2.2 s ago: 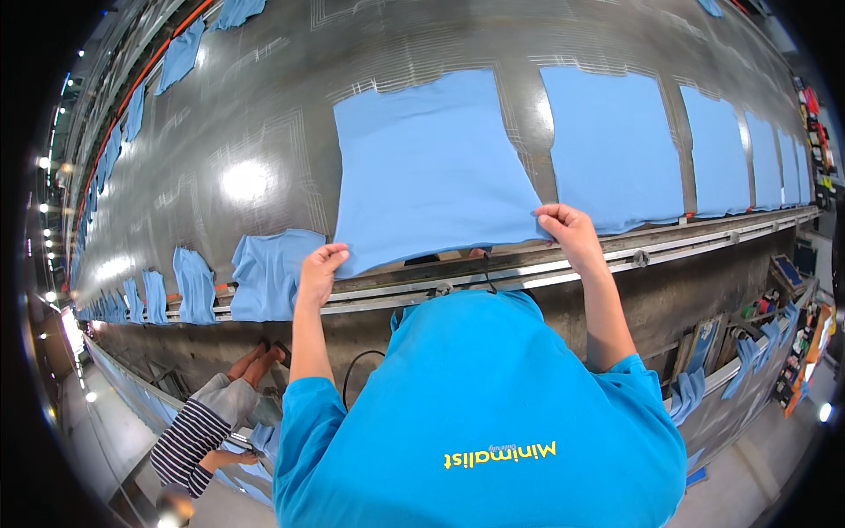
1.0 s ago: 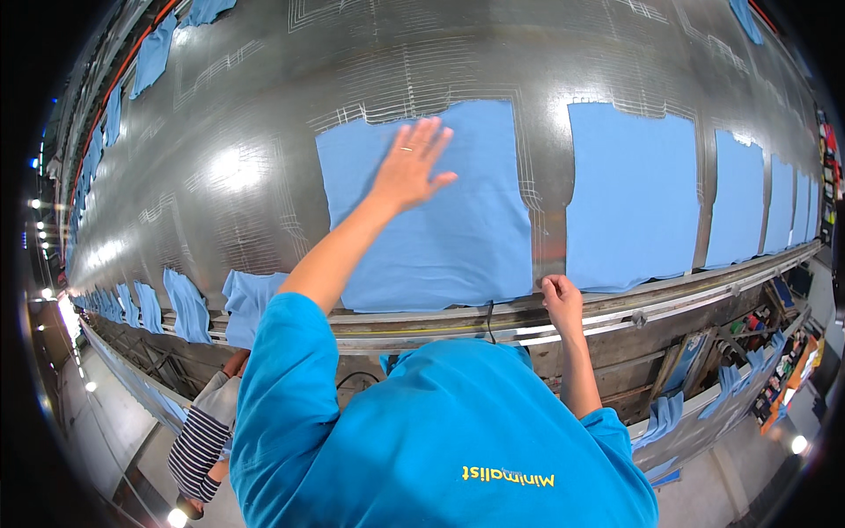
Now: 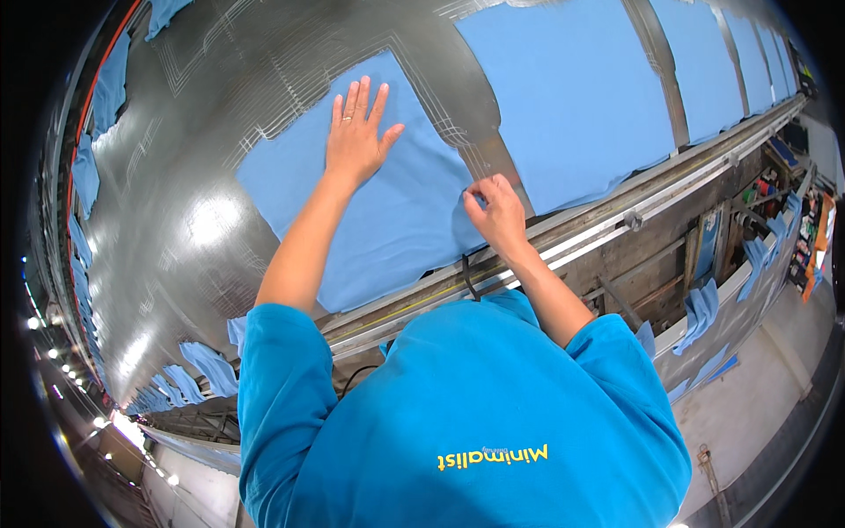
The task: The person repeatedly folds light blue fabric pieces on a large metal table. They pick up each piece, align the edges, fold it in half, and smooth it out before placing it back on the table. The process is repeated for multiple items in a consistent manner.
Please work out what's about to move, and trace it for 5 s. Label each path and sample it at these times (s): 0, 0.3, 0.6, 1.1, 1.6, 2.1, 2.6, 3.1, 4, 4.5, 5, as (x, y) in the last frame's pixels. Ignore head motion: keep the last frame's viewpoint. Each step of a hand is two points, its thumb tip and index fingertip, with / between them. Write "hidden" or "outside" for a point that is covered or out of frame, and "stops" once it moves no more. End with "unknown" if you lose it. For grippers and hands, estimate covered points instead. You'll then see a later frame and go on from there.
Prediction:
light blue fabric shirt panel: (367, 189) (364, 184) (361, 180) (369, 185) (358, 195) (365, 189) (346, 200) (339, 201) (354, 219) stops
left hand: (402, 126)/(385, 85) (421, 148)/(408, 105) (451, 194)/(441, 152) (472, 220)/(471, 179) (387, 244)/(375, 230) (301, 250)/(295, 254) (310, 251)/(305, 254) (294, 248)/(290, 247) (312, 328)/(315, 321) (325, 339)/(329, 331) (249, 366)/(252, 358)
right hand: (467, 194)/(473, 191) (465, 182)/(471, 179) (463, 183)/(471, 176) (494, 238)/(497, 234) (417, 199)/(413, 162) (303, 206)/(292, 167) (331, 187)/(317, 151) (314, 243)/(292, 215) (322, 291)/(303, 267) (351, 264)/(342, 234) (435, 225)/(467, 206)

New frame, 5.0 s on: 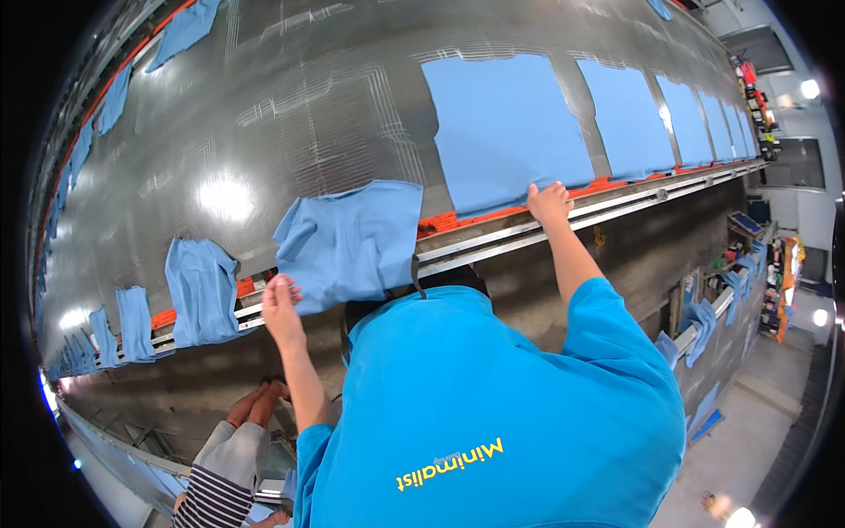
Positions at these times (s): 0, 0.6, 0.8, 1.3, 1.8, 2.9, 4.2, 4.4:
light blue fabric shirt panel: (350, 244) (350, 244) (350, 244) (350, 244) (339, 250) (439, 378) (364, 161) (323, 170)
left hand: (279, 281)/(284, 278) (256, 301)/(262, 299) (254, 300)/(261, 297) (278, 286)/(283, 284) (262, 283)/(253, 281) (289, 277)/(295, 274) (264, 199)/(254, 184) (236, 236)/(225, 229)
right hand: (533, 184)/(555, 177) (504, 171)/(506, 162) (509, 165)/(512, 161) (494, 173)/(497, 171) (432, 301)/(443, 300) (437, 356)/(438, 360) (476, 100)/(459, 95) (447, 116)/(435, 116)

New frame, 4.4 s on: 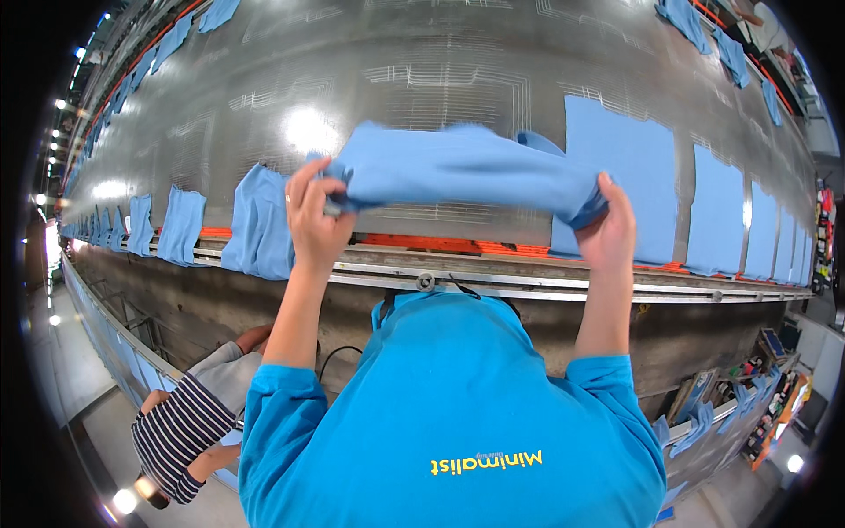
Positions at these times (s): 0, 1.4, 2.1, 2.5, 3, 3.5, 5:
light blue fabric shirt panel: (462, 172) (432, 211) (433, 181) (439, 159) stops
left hand: (345, 198)/(338, 189) (358, 199)/(359, 208) (332, 118)/(339, 123) (356, 94)/(360, 107) (355, 107)/(360, 119) (356, 111)/(360, 123) (355, 107)/(350, 105)
right hand: (599, 177)/(587, 172) (507, 202)/(504, 208) (535, 136)/(536, 138) (529, 115)/(529, 117) (527, 127)/(527, 129) (525, 131)/(524, 134) (488, 113)/(493, 110)

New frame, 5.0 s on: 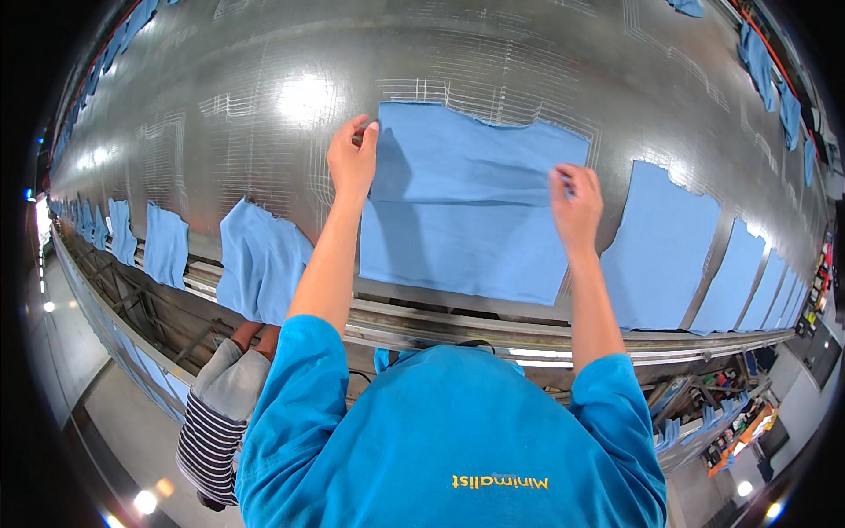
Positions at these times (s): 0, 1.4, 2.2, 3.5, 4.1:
left hand: (374, 126)/(366, 118) (480, 145)/(433, 104) (477, 136)/(478, 121) (484, 161)/(487, 142) (486, 150)/(491, 131)
right hand: (552, 174)/(557, 168) (531, 159)/(530, 161) (576, 183)/(581, 189) (580, 171)/(582, 176) (581, 159)/(579, 163)

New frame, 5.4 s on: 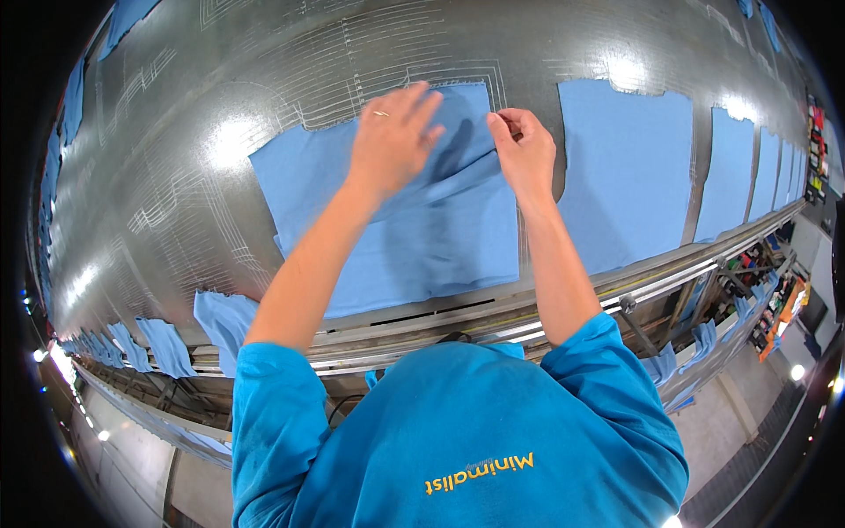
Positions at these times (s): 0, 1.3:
left hand: (441, 126)/(434, 94) (454, 162)/(417, 105)
right hand: (493, 115)/(499, 119) (492, 169)/(489, 172)

